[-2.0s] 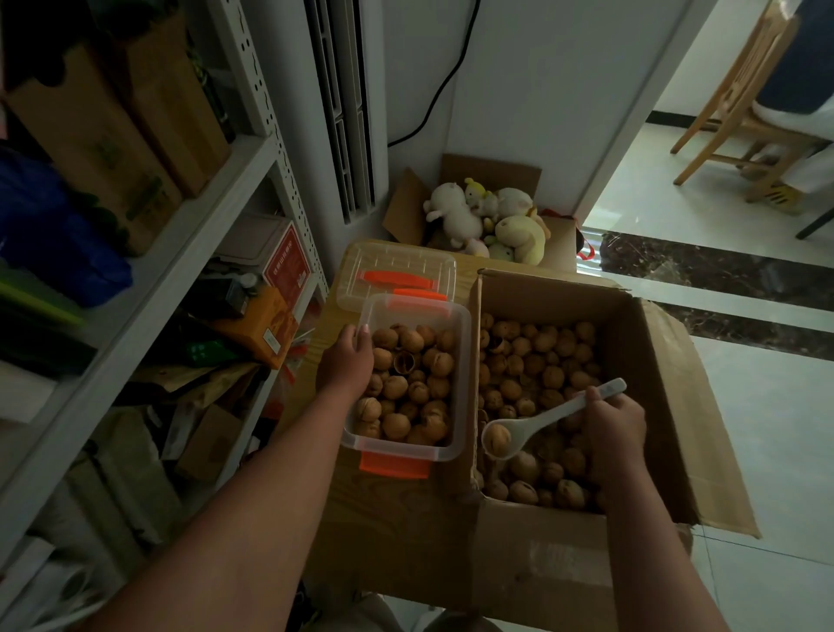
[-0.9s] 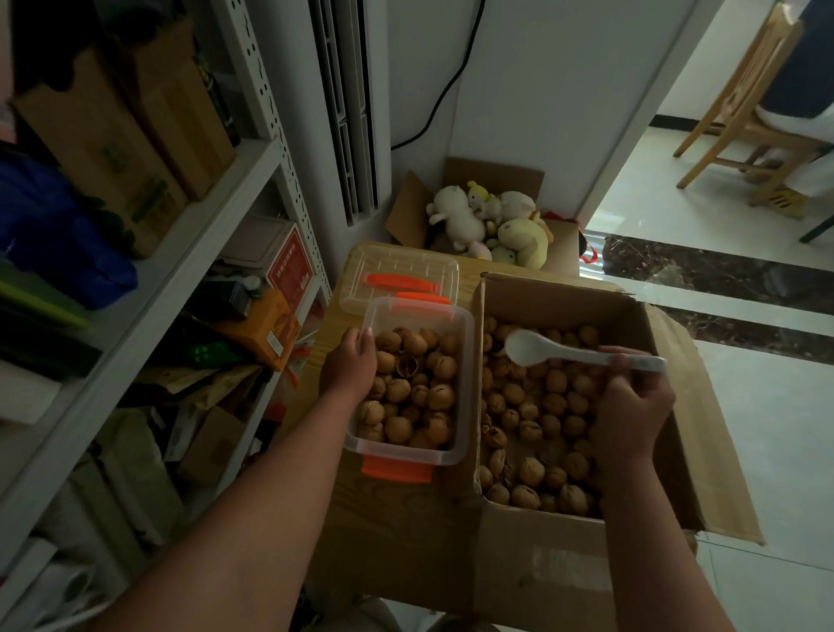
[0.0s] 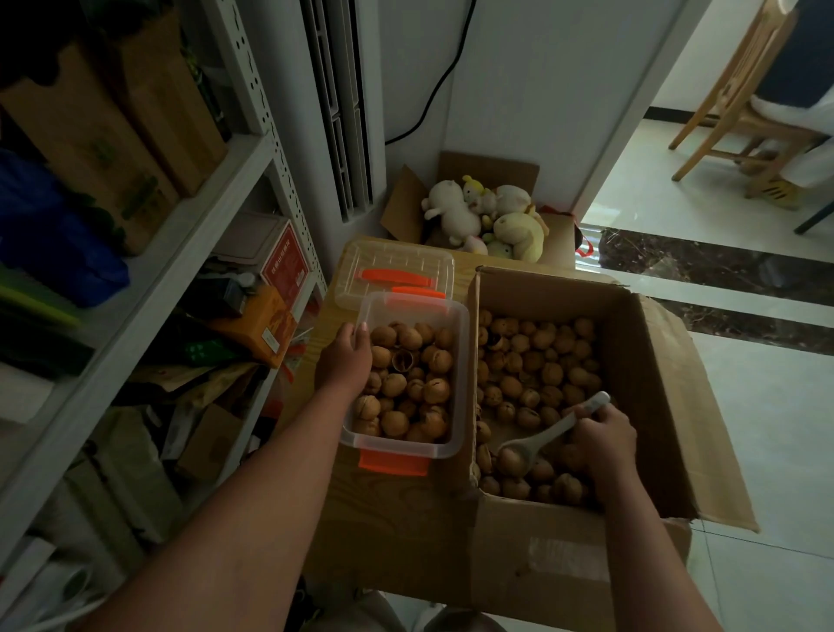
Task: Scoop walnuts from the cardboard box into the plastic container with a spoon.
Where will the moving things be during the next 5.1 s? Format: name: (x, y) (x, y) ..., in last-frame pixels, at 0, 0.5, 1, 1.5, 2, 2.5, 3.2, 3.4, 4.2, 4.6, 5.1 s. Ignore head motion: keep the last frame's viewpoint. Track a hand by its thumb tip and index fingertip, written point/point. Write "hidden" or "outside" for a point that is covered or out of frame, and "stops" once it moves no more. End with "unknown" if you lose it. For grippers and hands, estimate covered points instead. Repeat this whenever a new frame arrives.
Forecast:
white plastic spoon: (550, 434) (551, 395) (471, 322) (466, 316) (552, 393) (551, 444) (552, 361) (509, 320) (434, 333) (414, 334) (420, 332)
walnut: (511, 461) (495, 411) (422, 313) (381, 313) stops
walnut: hidden hidden hidden hidden (520, 478) (509, 478) (494, 377) (437, 323) hidden hidden hidden
right hand: (578, 415)/(571, 409) (601, 368)/(587, 372) (496, 326)/(486, 321) (484, 339)/(478, 317) (568, 381)/(561, 379) (579, 404)/(569, 409) (607, 333)/(585, 337) (539, 323)/(526, 314) (458, 364)/(437, 336) (420, 352)/(414, 333) (448, 379)/(423, 347)

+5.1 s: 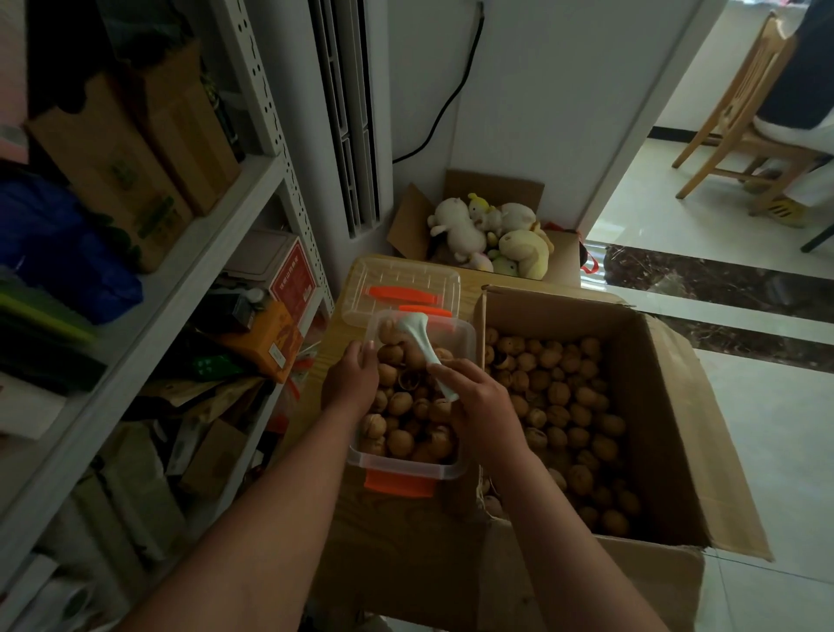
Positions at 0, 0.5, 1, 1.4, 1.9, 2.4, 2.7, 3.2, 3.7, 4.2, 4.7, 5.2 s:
white plastic spoon: (427, 352) (440, 376) (430, 372) (425, 358) (491, 347) (563, 401) (564, 405) (575, 389) (482, 344) (556, 379) (566, 423) (568, 359)
walnut: (390, 331) (390, 331) (390, 331) (386, 347) (399, 356) stops
walnut: hidden hidden hidden hidden hidden hidden hidden (521, 374) (436, 342) (415, 341) stops
walnut: hidden hidden hidden hidden hidden hidden hidden hidden hidden (520, 429) (514, 427) (497, 354)
right hand: (454, 399)/(430, 366) (464, 400)/(442, 380) (448, 418)/(424, 389) (453, 391)/(429, 361) (511, 355)/(500, 350) (574, 408)/(565, 400) (578, 407)/(573, 404) (619, 392)/(604, 390) (500, 357)/(495, 341) (565, 388)/(561, 373) (598, 414)/(589, 418) (618, 353)/(601, 355)

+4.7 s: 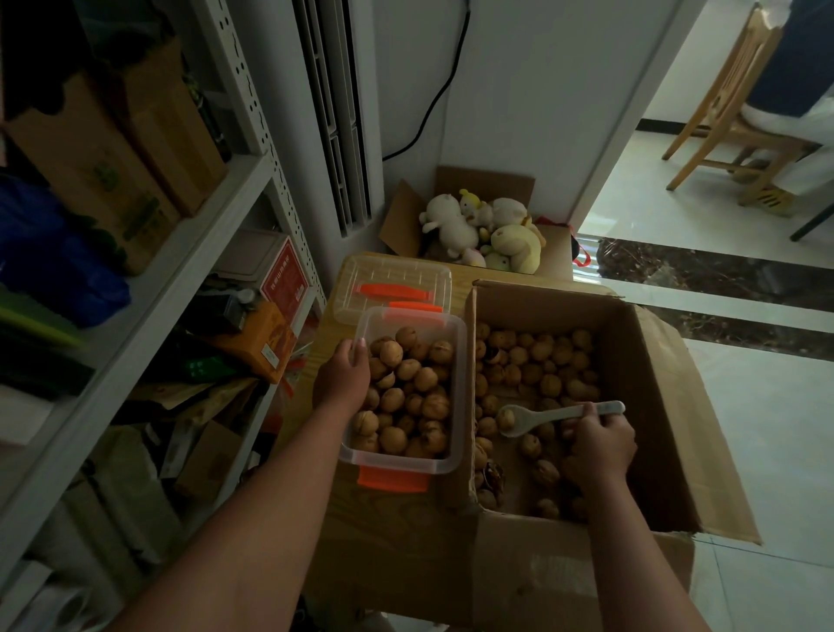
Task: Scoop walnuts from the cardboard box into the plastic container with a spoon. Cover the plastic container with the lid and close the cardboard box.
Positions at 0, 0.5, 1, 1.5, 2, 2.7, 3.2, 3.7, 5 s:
white plastic spoon: (558, 414) (556, 351) (511, 329) (561, 416) (543, 458) (505, 367) (505, 342) (531, 391) (518, 403)
clear plastic container with orange latches: (404, 394) (404, 394) (404, 394) (404, 394) (404, 394) (404, 394) (404, 394) (404, 394) (382, 402)
walnut: (507, 420) (487, 348) (419, 335) stops
walnut: hidden hidden hidden (539, 480) (513, 495) (450, 393) (394, 422) stops
left hand: (362, 338)/(367, 355) (361, 339)/(366, 358) (361, 338)/(366, 359) (362, 338)/(365, 353) (361, 339)/(365, 351) (362, 338)/(366, 356) (362, 339)/(366, 353) (362, 338)/(367, 354) (343, 337)/(336, 346)
right hand: (588, 404)/(580, 409) (606, 343)/(589, 345) (526, 350)/(521, 332) (576, 415)/(573, 407) (565, 423)/(560, 425) (546, 344)/(532, 341) (537, 346)/(523, 341) (527, 422)/(524, 395) (432, 359)/(429, 345)

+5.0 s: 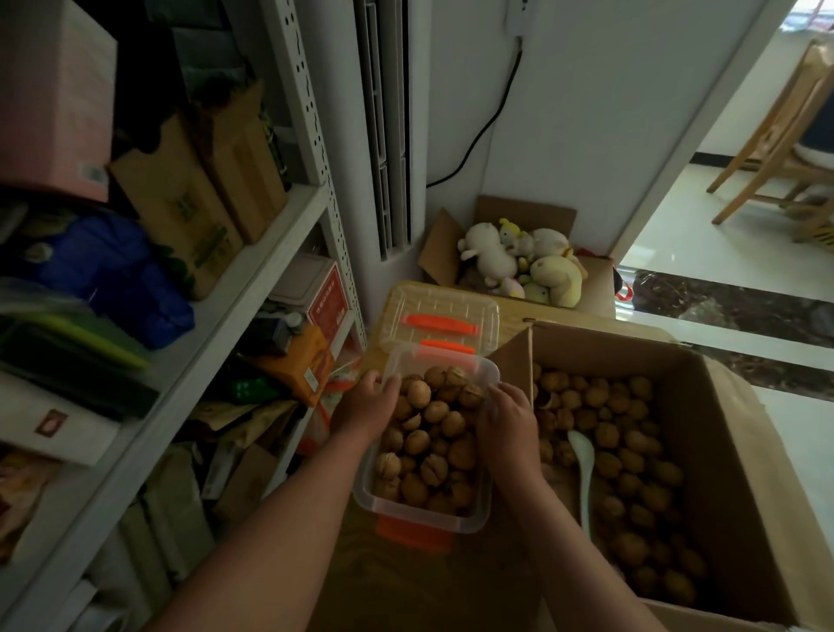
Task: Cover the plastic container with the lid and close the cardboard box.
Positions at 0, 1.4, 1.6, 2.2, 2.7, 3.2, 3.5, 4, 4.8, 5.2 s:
clear plastic container with orange latches: (429, 440) (430, 444) (430, 444) (430, 444) (430, 444) (430, 444) (430, 444) (430, 444) (427, 456) (425, 461)
clear lid with orange handle: (439, 322) (431, 305) (424, 277) (434, 355) (433, 408) (433, 429) (431, 432) (433, 430) (429, 446) (428, 453)
left hand: (396, 373)/(386, 381) (399, 298)/(394, 291) (382, 275)/(370, 256) (369, 329)/(373, 304) (381, 343)/(398, 322) (412, 347)/(403, 325) (405, 349)/(401, 326) (408, 345)/(407, 325) (401, 358)/(402, 334) (398, 366)/(401, 343)
right hand: (489, 404)/(484, 387) (474, 306)/(483, 303) (476, 280)/(484, 274) (486, 367)/(507, 362) (496, 406)/(507, 410) (485, 420)/(488, 430) (474, 435)/(481, 441) (471, 422)/(481, 436) (472, 452)/(481, 451) (469, 453)/(483, 464)

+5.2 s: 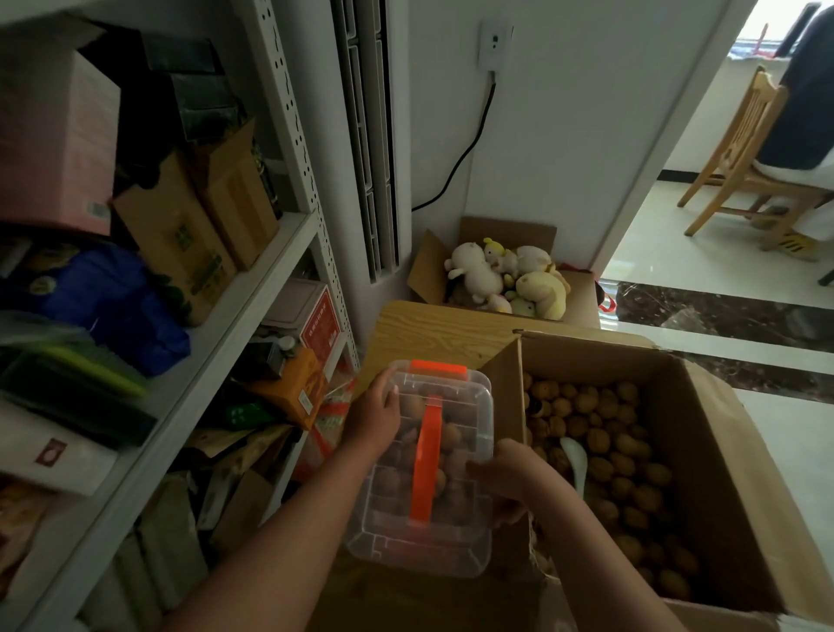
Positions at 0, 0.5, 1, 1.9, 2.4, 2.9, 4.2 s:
clear plastic container with orange latches: (424, 476) (427, 463) (427, 464) (427, 464) (430, 454) (428, 454) (381, 461)
clear lid with orange handle: (426, 465) (428, 448) (430, 449) (429, 448) (430, 438) (428, 438) (379, 449)
left hand: (393, 382)/(395, 359) (400, 367)/(401, 348) (401, 368)/(403, 351) (401, 367)/(393, 353) (391, 409)/(389, 381) (386, 421)/(387, 389) (409, 386)/(399, 375)
right hand: (466, 462)/(480, 473) (466, 435)/(482, 450) (450, 386)/(461, 340) (444, 396)/(445, 352) (407, 536)/(388, 431) (423, 541)/(389, 456) (436, 429)/(455, 372)

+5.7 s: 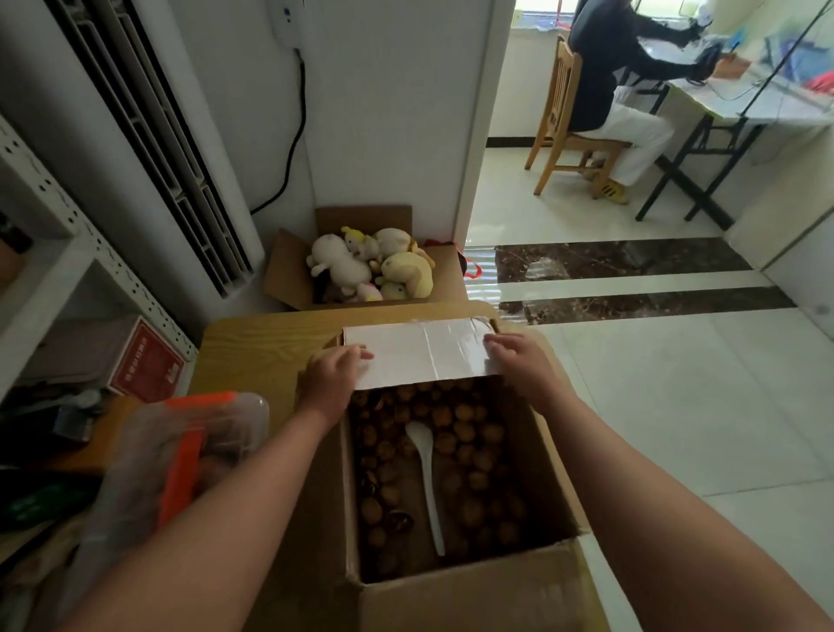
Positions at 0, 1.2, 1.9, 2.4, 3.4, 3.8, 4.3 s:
cardboard box of walnuts: (446, 456) (443, 469) (439, 446) (441, 439) (443, 438) (439, 442) (431, 440)
left hand: (355, 349)/(376, 357) (392, 434)/(393, 388) (410, 395)/(403, 379) (448, 485)/(453, 399) (451, 480)/(459, 395) (444, 475)/(445, 392) (414, 438)/(364, 365)
right hand: (490, 342)/(485, 339) (533, 506)/(587, 477) (535, 421)/(540, 445) (504, 446)/(527, 430) (602, 393)/(634, 399) (476, 406)/(492, 410) (439, 446)/(447, 428)

